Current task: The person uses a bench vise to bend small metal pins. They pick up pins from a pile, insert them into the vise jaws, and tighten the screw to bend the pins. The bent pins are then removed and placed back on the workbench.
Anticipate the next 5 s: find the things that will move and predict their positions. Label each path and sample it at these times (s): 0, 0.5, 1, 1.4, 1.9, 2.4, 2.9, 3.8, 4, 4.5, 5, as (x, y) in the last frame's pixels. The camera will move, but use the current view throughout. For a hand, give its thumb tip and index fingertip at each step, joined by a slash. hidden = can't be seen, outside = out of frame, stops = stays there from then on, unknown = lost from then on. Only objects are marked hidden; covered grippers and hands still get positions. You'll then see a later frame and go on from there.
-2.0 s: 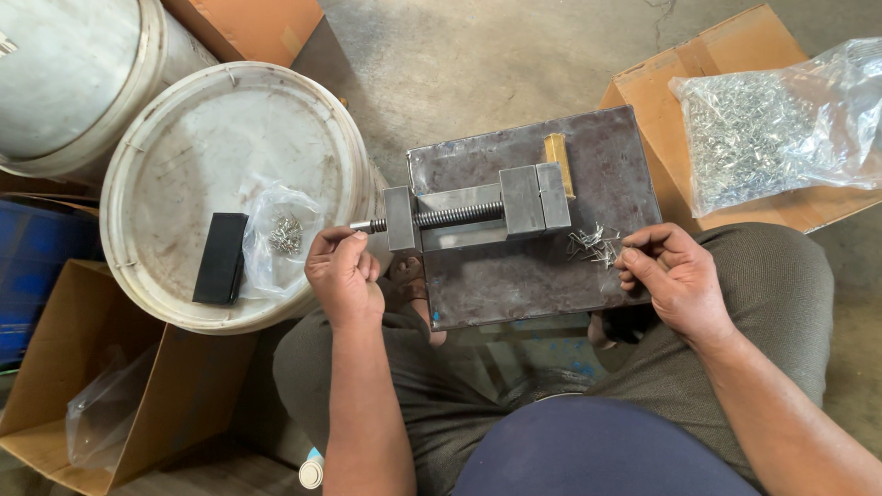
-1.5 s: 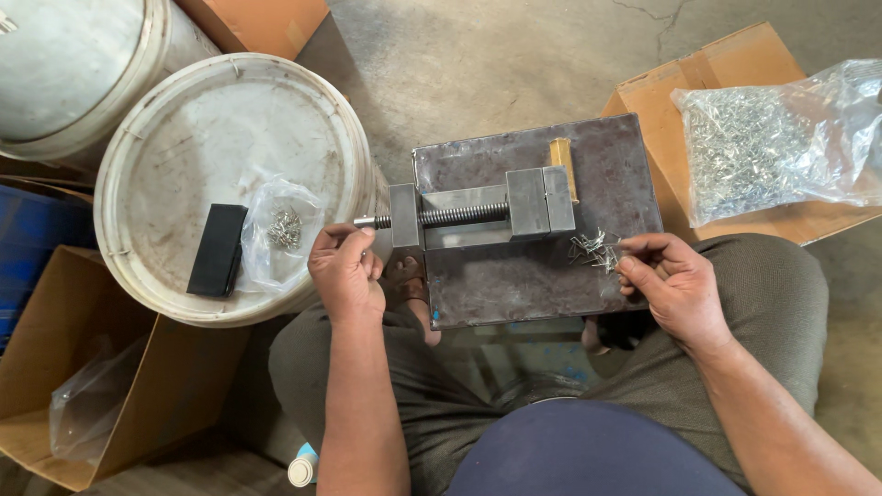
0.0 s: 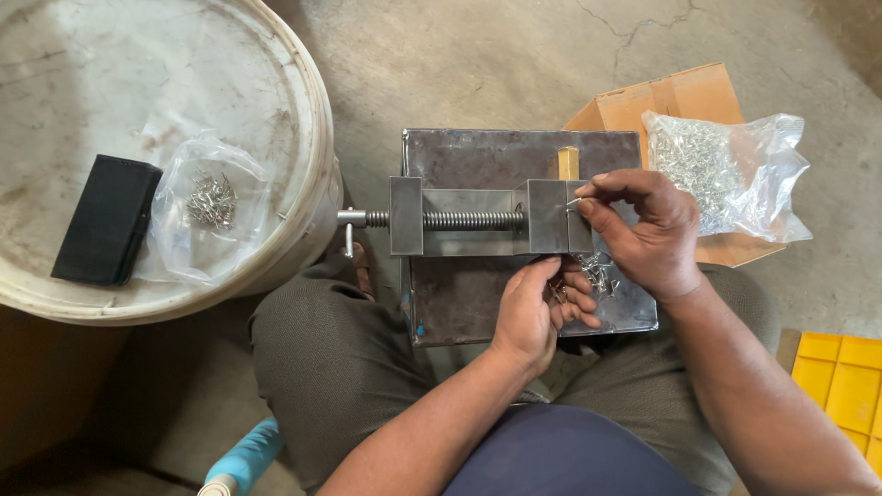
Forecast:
small metal pin: hidden hidden hidden hidden hidden (583, 294) (571, 195) (563, 199) (563, 199) hidden hidden
small metal pin: hidden hidden hidden hidden hidden hidden hidden hidden hidden (569, 293) (585, 199)
left hand: (551, 258)/(578, 269) (553, 257)/(581, 270) (556, 258)/(584, 270) (530, 252)/(569, 256) (535, 251)/(572, 253) (550, 247)/(583, 257) (557, 246)/(589, 263) (522, 242)/(588, 261) (522, 243)/(585, 260) (523, 243)/(585, 258) (530, 237)/(592, 257)
right hand: (585, 201)/(602, 180) (585, 201)/(605, 178) (588, 203)/(601, 178) (597, 248)/(602, 237) (589, 296)/(578, 279) (601, 293)/(600, 281) (582, 200)/(588, 192) (600, 222)/(601, 204) (588, 293)/(589, 279) (583, 298)/(585, 288) (612, 205)/(614, 193)

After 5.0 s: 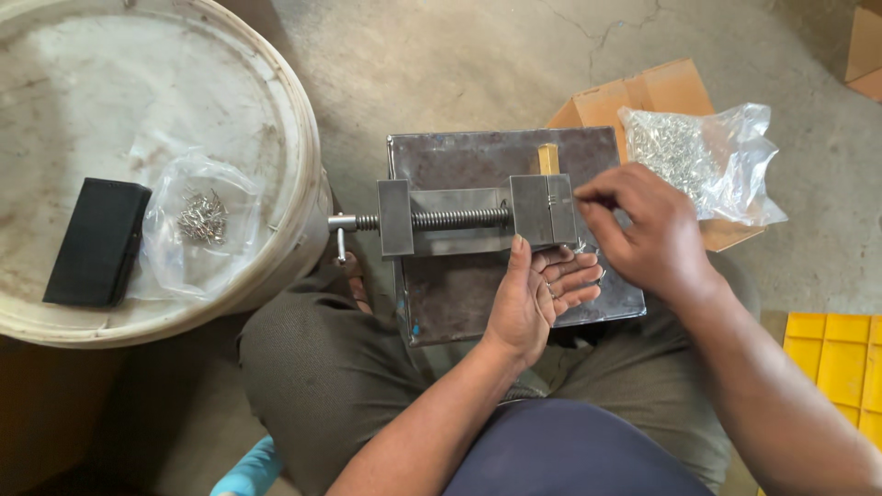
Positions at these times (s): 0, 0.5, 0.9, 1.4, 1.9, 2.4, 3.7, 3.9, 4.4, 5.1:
small metal pin: (562, 200) (551, 197) (545, 202) hidden hidden hidden hidden hidden hidden hidden
small metal pin: hidden hidden hidden hidden hidden (562, 288) (561, 185) (556, 189) hidden hidden
small metal pin: hidden hidden hidden hidden hidden hidden hidden hidden (546, 288) (585, 289)
left hand: (513, 239)/(573, 255) (512, 243)/(575, 259) (508, 246)/(569, 261) (508, 243)/(569, 254) (511, 245)/(572, 255) (510, 247)/(568, 257) (537, 243)/(571, 261) (525, 241)/(569, 257) (493, 240)/(558, 254) (524, 246)/(574, 258)
right hand: (588, 204)/(589, 193) (566, 202)/(563, 191) (553, 205)/(550, 193) (566, 306)/(566, 290) (564, 304)/(558, 284) (573, 292)/(572, 279) (572, 190)/(578, 181) (565, 191)/(572, 181) (582, 250)/(581, 237) (592, 292)/(592, 282)

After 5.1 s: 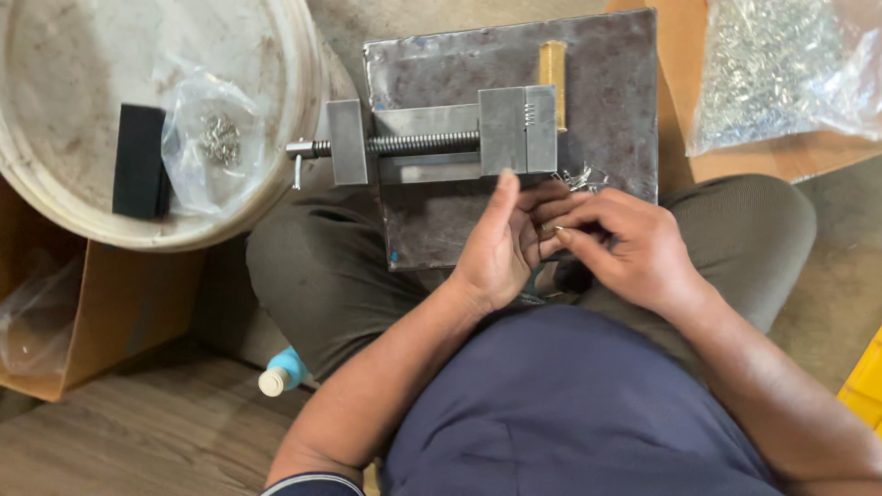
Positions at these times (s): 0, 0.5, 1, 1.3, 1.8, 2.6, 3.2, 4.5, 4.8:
small metal pin: (558, 229) (567, 220) (564, 207) (560, 203) (549, 118) (550, 114) hidden hidden hidden
left hand: (501, 176)/(564, 190) (556, 215)/(571, 239) (551, 205)/(559, 221) (542, 202)/(557, 218) (512, 176)/(556, 203) (497, 165)/(564, 197) (465, 171)/(545, 177) (549, 204)/(563, 219) (556, 203)/(566, 206)
right hand: (567, 233)/(568, 221) (578, 227)/(580, 216) (579, 220)/(574, 212) (572, 208)/(576, 199) (564, 123)/(568, 112) (568, 120)/(564, 100) (516, 230)/(510, 214) (588, 180)/(593, 169) (573, 102)/(576, 92)

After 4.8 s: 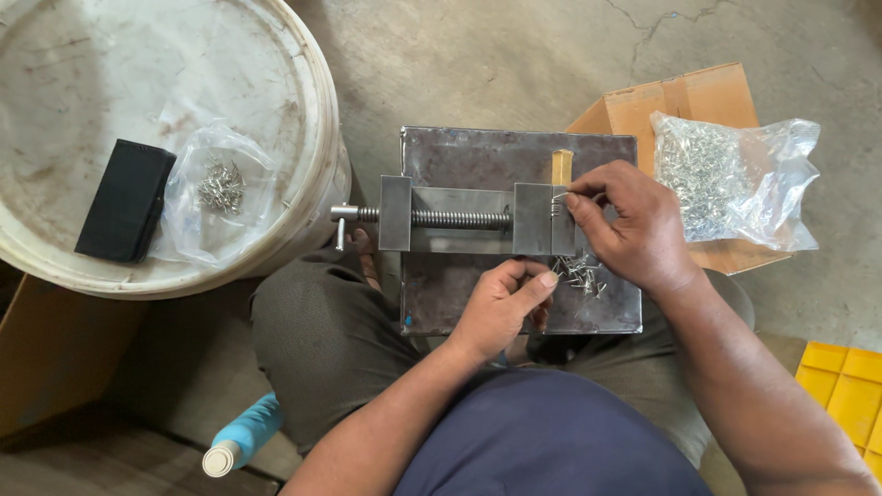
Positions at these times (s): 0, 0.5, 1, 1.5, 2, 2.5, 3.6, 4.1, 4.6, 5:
small metal pin: hidden hidden hidden hidden hidden (554, 290) (565, 293) (562, 292) (567, 250) (571, 211)
left hand: (549, 277)/(553, 280) (552, 274)/(556, 276) (536, 280)/(544, 281) (538, 280)/(545, 285) (532, 272)/(560, 277) (534, 266)/(559, 273) (559, 286)/(559, 303) (557, 284)/(557, 306) (558, 280)/(553, 300) (557, 278)/(552, 300)
right hand: (574, 197)/(577, 190) (561, 197)/(564, 185) (572, 289)/(588, 246) (578, 276)/(582, 271) (573, 299)/(577, 292) (565, 295)/(569, 287) (567, 305)/(575, 291) (567, 302)/(563, 286) (606, 235)/(608, 227) (582, 212)/(587, 203)

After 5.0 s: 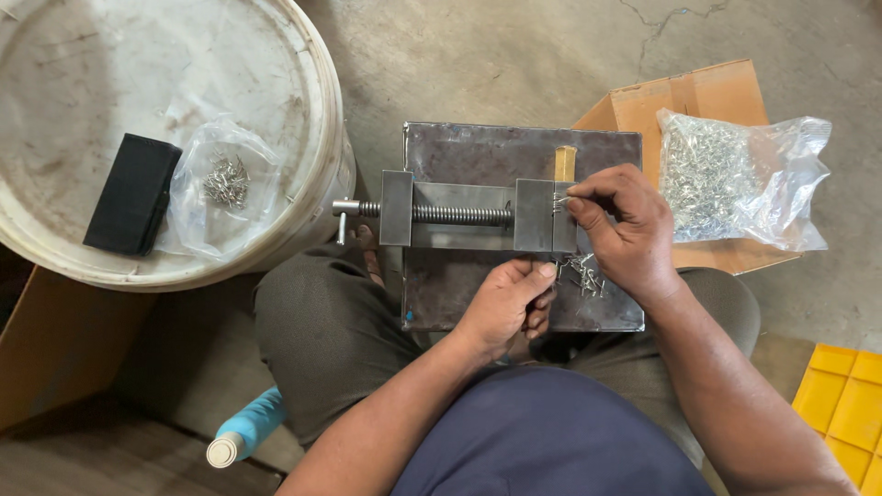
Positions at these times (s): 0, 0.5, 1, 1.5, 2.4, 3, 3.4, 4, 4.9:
small metal pin: hidden hidden hidden (551, 276) (554, 277) (564, 277) (560, 272) (561, 283) (569, 284)
left hand: (549, 266)/(544, 288) (552, 268)/(548, 289) (539, 262)/(537, 283) (540, 265)/(545, 283) (540, 266)/(547, 280) (548, 272)/(555, 293) (544, 266)/(555, 280) (551, 276)/(564, 293) (566, 291)/(571, 310)
right hand: (571, 200)/(576, 192) (567, 201)/(571, 191) (586, 259)/(583, 247) (557, 283)/(559, 274) (556, 284)/(567, 280) (579, 277)/(577, 277) (570, 283)/(583, 272) (563, 292)/(572, 275) (584, 289)/(579, 282)

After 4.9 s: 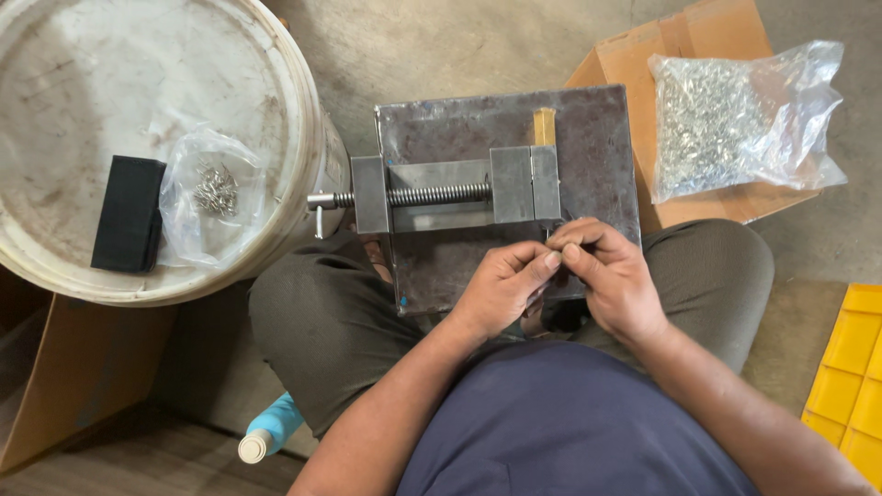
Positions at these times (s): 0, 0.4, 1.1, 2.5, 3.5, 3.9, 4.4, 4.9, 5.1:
small metal pin: (555, 251) (554, 257) (560, 255) (544, 170) hidden hidden hidden hidden hidden
left hand: (553, 258)/(561, 277) (545, 248)/(554, 266) (555, 255)/(556, 268) (541, 232)/(547, 252) (534, 228)/(542, 249) (533, 232)/(542, 254) (547, 238)/(559, 254) (548, 243)/(558, 258) (534, 239)/(545, 256)
right hand: (572, 254)/(566, 247) (567, 266)/(569, 257) (566, 260)/(566, 251) (555, 172)/(557, 163) (546, 202)/(561, 156) (553, 243)/(546, 228) (587, 230)/(589, 223) (562, 253)/(572, 234) (561, 252)/(568, 238)

